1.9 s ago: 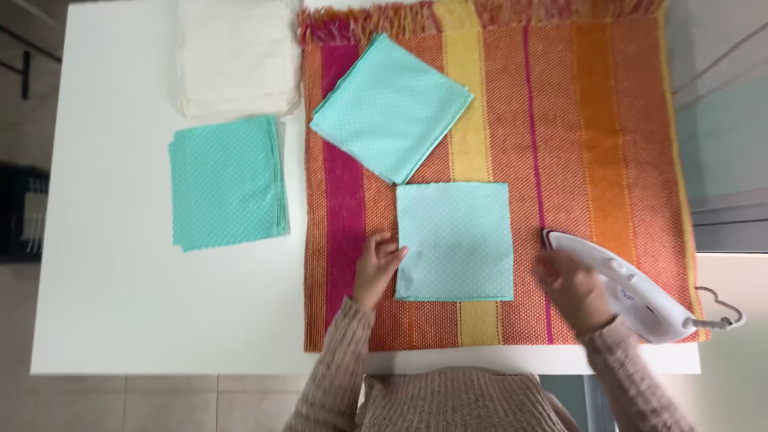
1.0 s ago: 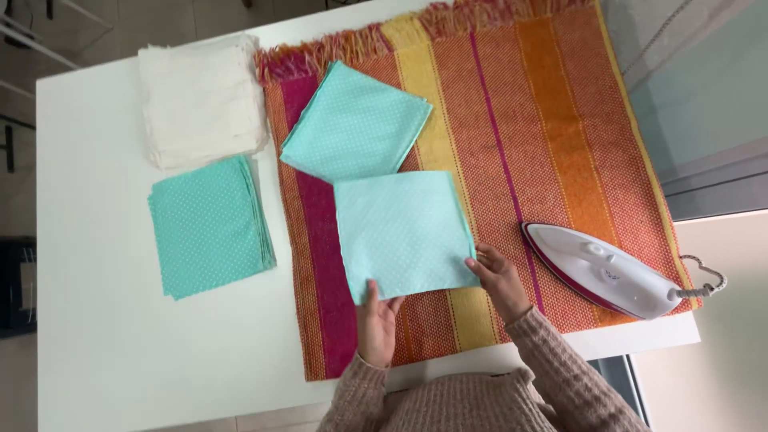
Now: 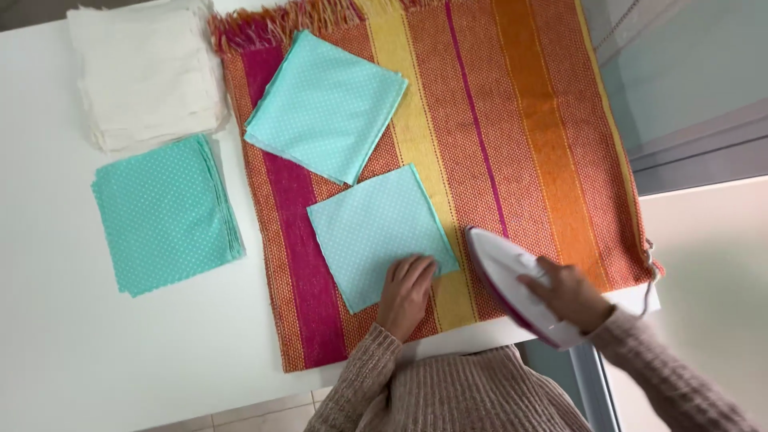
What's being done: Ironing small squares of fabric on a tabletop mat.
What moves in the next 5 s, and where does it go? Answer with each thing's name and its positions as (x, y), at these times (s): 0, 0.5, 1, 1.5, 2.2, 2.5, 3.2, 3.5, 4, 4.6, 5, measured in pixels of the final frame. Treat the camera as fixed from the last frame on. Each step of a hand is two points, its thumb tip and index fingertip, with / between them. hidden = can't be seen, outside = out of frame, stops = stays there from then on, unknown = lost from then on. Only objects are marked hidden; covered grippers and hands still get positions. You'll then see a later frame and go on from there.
white and magenta iron: (523, 286) (501, 295) (485, 286) stops
left hand: (429, 276)/(433, 262) (424, 271)/(427, 250) (420, 271)/(427, 250) (420, 269)/(426, 249) (420, 267)/(426, 247) (420, 267)/(426, 247) (420, 267)/(426, 247) (421, 267)/(426, 250) (411, 280)/(399, 305) stops
right hand: (523, 278)/(536, 281) (495, 297)/(509, 294) (474, 280)/(492, 280) (472, 277)/(491, 279) stops

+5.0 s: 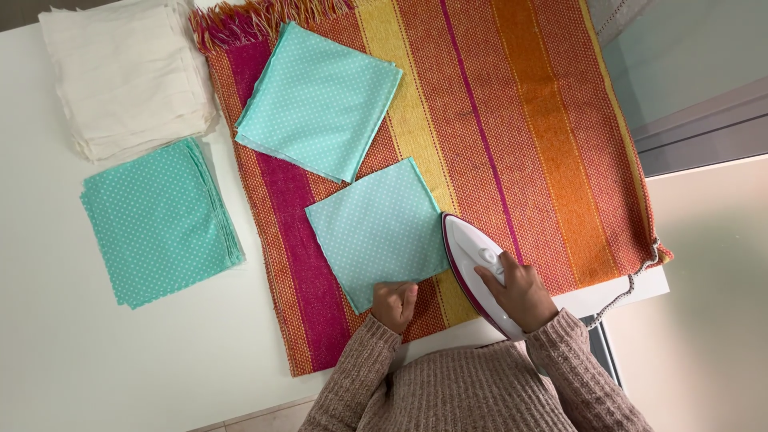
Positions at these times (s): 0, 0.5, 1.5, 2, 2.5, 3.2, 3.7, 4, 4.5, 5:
white and magenta iron: (484, 275) (484, 274) (556, 222) (522, 173) stops
mint polka-dot fabric square: (378, 234) (378, 234) (378, 234) (392, 233) (322, 142) (316, 104) stops
mint polka-dot fabric square: (161, 223) (161, 223) (161, 223) (161, 223) (161, 223) (161, 223) (161, 223) (161, 223) (215, 249) (396, 307)
left hand: (412, 279)/(400, 310) (411, 279)/(400, 309) (320, 244)/(283, 234) (347, 232)/(334, 229) (258, 97)/(243, 77) (173, 160)/(165, 162) (183, 160)/(171, 162) (181, 171)/(179, 173) (266, 253)/(264, 248) (301, 313)/(301, 303)
right hand: (474, 269)/(493, 270) (473, 267)/(493, 270) (500, 193)/(524, 172) (422, 189)/(434, 183) (383, 121)/(400, 112) (411, 220)/(408, 216) unknown

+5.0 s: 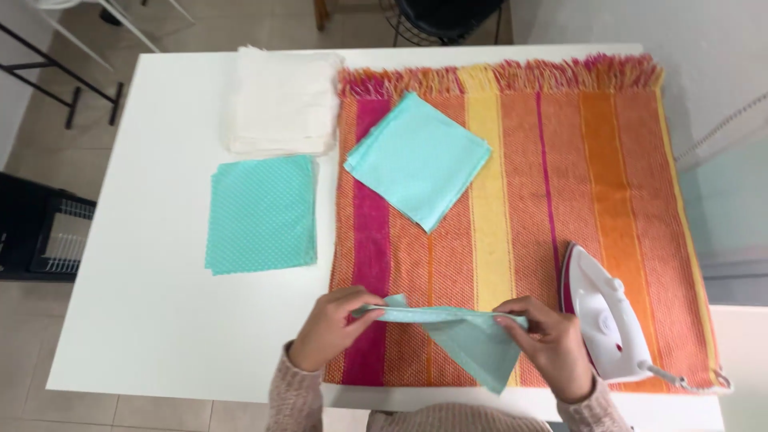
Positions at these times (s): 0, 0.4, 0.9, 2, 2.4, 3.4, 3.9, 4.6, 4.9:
white and magenta iron: (602, 317) (602, 317) (602, 317) (522, 287) (526, 286) (466, 303) (467, 288) (499, 296) (456, 338)
mint polka-dot fabric square: (462, 335) (484, 286) (478, 289) (471, 291) stops
left hand: (383, 313)/(385, 305) (404, 286)/(411, 274) (425, 346)/(438, 338) (404, 332)/(412, 314) (405, 333)/(412, 316) (401, 336)/(411, 317) (401, 333)/(408, 316) (393, 327)/(389, 304) (371, 319)/(364, 299)
right hand: (500, 323)/(500, 313) (570, 295)/(567, 284) (555, 337)/(542, 332) (523, 282)/(537, 293) (535, 278)/(546, 293) (463, 302)/(477, 299) (468, 284)/(486, 288) (503, 297)/(500, 286) (451, 351)/(466, 342)

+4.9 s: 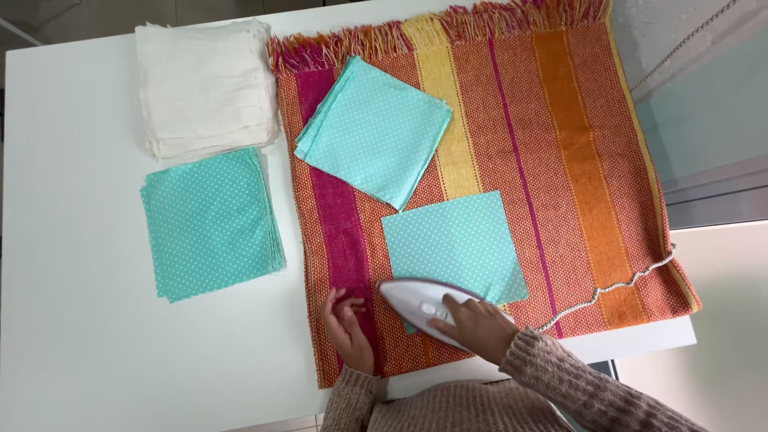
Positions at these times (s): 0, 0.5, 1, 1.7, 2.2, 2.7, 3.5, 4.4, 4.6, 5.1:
white and magenta iron: (439, 312) (447, 315) (507, 290) (476, 297) (453, 277) (471, 296) (486, 235) (541, 262) (567, 246) (581, 249)
left hand: (348, 308)/(336, 289) (350, 304)/(339, 285) (352, 304)/(339, 286) (353, 307)/(339, 287) (352, 309)/(338, 290) (354, 310)/(341, 290) (353, 307)/(338, 288) (411, 340)/(402, 312) (406, 335)/(408, 325) (408, 318)/(411, 309)
right hand: (435, 321)/(448, 307) (440, 323)/(457, 314) (527, 300)/(506, 275) (478, 302)/(486, 285) (449, 273)/(463, 262) (467, 295)/(480, 287) (485, 218)/(500, 222) (545, 256)/(557, 255) (535, 248)/(556, 231) (494, 280)/(492, 275)

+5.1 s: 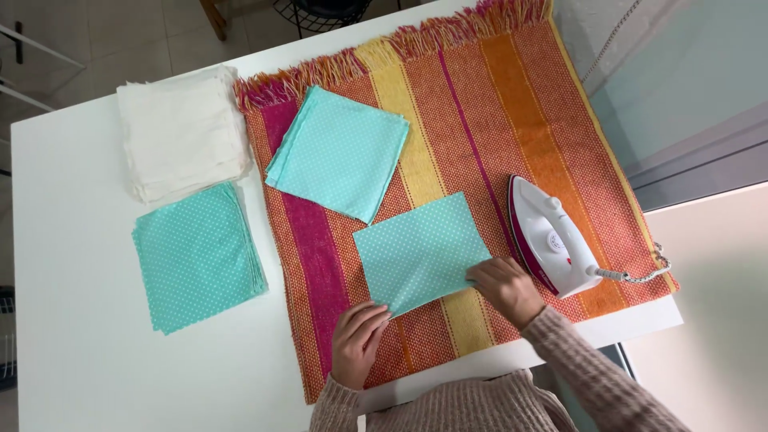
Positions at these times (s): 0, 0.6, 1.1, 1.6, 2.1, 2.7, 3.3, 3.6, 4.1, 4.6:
mint polka-dot fabric square: (422, 254) (411, 287) (454, 285) (446, 282) (445, 275) (446, 278) stops
left hand: (388, 322)/(388, 312) (418, 207)/(423, 196) (411, 255)/(400, 230) (405, 248)/(375, 226) (412, 250)/(403, 234) (442, 344)/(450, 328) (442, 342)/(442, 331) (490, 329)/(491, 327) (494, 331)/(493, 325) (493, 333)/(497, 330)
right hand: (470, 278)/(467, 273) (469, 306)/(467, 305) (511, 317)/(525, 284) (505, 322)/(511, 309) (504, 327)/(505, 312) (515, 329)/(513, 322) (512, 328)/(513, 325) (509, 328)/(510, 321) (508, 327)/(511, 320) (504, 325)/(510, 321)

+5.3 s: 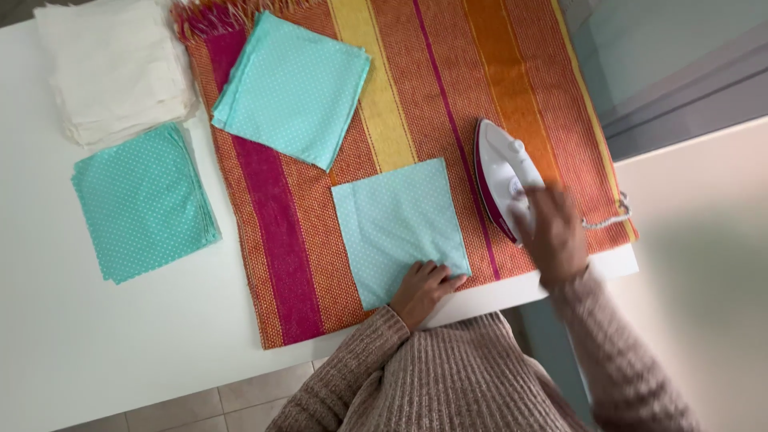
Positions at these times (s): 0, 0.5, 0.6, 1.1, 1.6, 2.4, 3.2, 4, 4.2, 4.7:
white and magenta iron: (512, 184) (525, 211) (533, 235) (549, 268) (534, 269) (520, 273) (505, 277) (486, 278) (478, 278) (464, 279)
left hand: (452, 279)/(465, 276) (451, 281)/(468, 277) (451, 280)/(466, 277) (457, 280)/(466, 281) (407, 290)/(405, 286) (439, 286)/(437, 283) (425, 283)/(418, 288) (398, 288)/(393, 291) (393, 290)/(388, 291) (378, 296)/(372, 297)
right hand: (513, 201)/(521, 187) (524, 205)/(539, 193) (539, 239)/(547, 220) (548, 288)/(555, 261) (531, 289)/(540, 264) (518, 295)/(527, 271) (500, 298)/(512, 274) (482, 300)/(493, 276) (474, 301)/(484, 276) (460, 303)/(473, 278)

